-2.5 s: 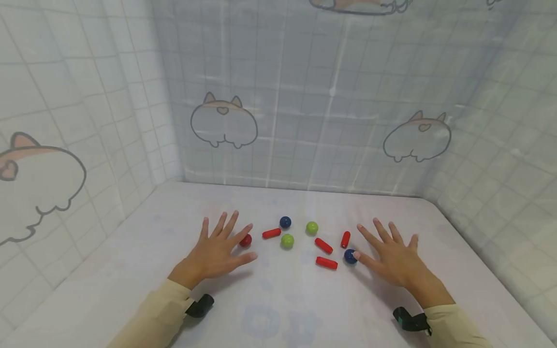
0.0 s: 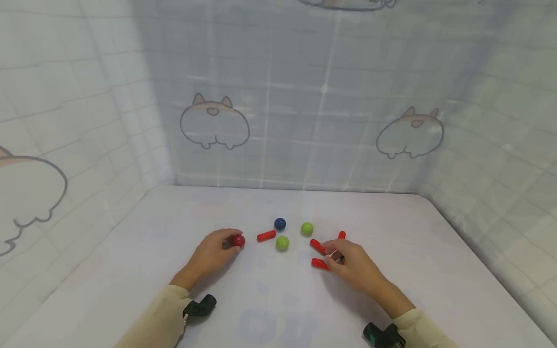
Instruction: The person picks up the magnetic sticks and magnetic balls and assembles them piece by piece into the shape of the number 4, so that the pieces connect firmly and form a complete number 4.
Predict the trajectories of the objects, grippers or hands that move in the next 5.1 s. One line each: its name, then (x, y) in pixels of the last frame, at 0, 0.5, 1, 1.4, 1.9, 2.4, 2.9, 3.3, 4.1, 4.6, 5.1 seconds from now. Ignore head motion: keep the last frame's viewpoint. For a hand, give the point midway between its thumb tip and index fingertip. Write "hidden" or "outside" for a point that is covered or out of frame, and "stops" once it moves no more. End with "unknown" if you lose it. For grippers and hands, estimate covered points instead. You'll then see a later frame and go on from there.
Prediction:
red magnetic ball: (238, 241) (238, 241) (242, 240) (250, 238) (254, 238) (252, 234) (254, 237) (257, 240) (284, 242) stops
red magnetic stick: (320, 264) (320, 265) (321, 264) (321, 263) (321, 265) (321, 268) (322, 268) (321, 268) (318, 262) (312, 260) (309, 262)
left hand: (232, 243) (231, 243) (235, 242) (243, 242) (247, 243) (246, 232) (246, 235) (251, 239) (277, 237) stops
right hand: (318, 258) (315, 266) (313, 270) (315, 271) (315, 273) (315, 275) (315, 275) (315, 275) (309, 265) (305, 260) (300, 261)

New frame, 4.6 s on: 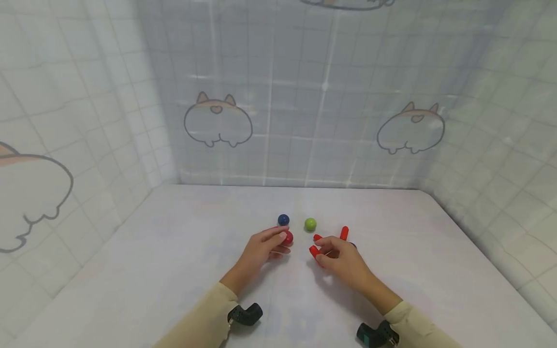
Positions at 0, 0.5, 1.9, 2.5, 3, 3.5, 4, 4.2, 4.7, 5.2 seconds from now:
red magnetic ball: (287, 237) (287, 237) (292, 244) (295, 247) stops
red magnetic stick: (316, 254) (312, 256) (301, 262) stops
left hand: (279, 233) (279, 233) (284, 240) (287, 244) (287, 245) (290, 248) (291, 250) stops
right hand: (309, 254) (304, 255) (292, 259) (293, 262) (295, 263) (296, 262) stops

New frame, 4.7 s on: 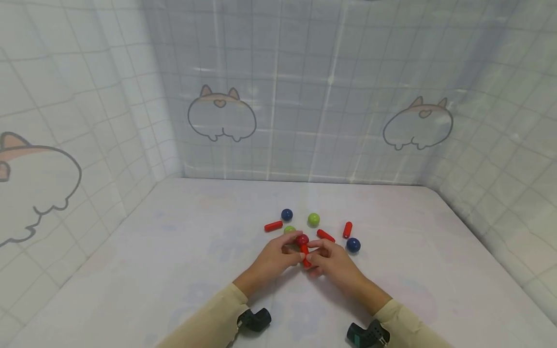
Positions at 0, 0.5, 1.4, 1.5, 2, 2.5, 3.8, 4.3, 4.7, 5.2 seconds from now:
blue magnetic ball: (353, 245) (353, 245) (353, 245) (353, 245) (353, 245) (351, 246) (342, 249) (336, 253) (333, 258) (327, 264)
right hand: (299, 253) (300, 253) (333, 243) (340, 239) (353, 235) (347, 243) (334, 249) (326, 254) (322, 258) (316, 264)

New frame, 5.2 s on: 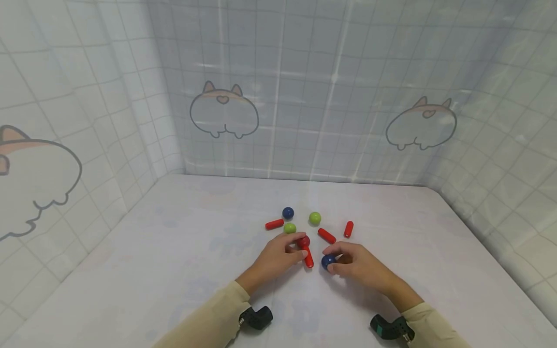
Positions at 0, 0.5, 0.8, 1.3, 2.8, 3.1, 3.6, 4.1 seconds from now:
blue magnetic ball: (328, 262) (322, 267) (321, 269) (321, 270) (317, 273) (317, 273) (314, 271) (312, 268)
right hand: (317, 262) (312, 268) (311, 270) (311, 272) (309, 274) (308, 274) (306, 273) (303, 270)

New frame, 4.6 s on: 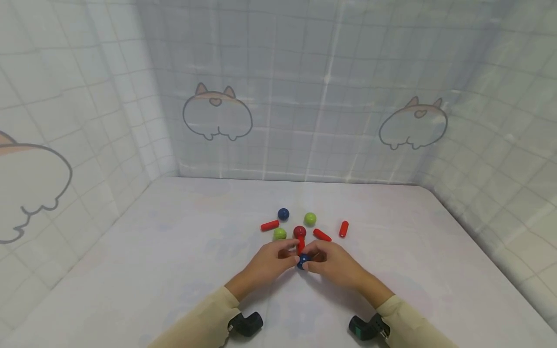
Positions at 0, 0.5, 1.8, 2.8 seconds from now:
left hand: (293, 252) (295, 259) (300, 262) (297, 258)
right hand: (293, 263) (295, 260) (330, 230) (341, 221)

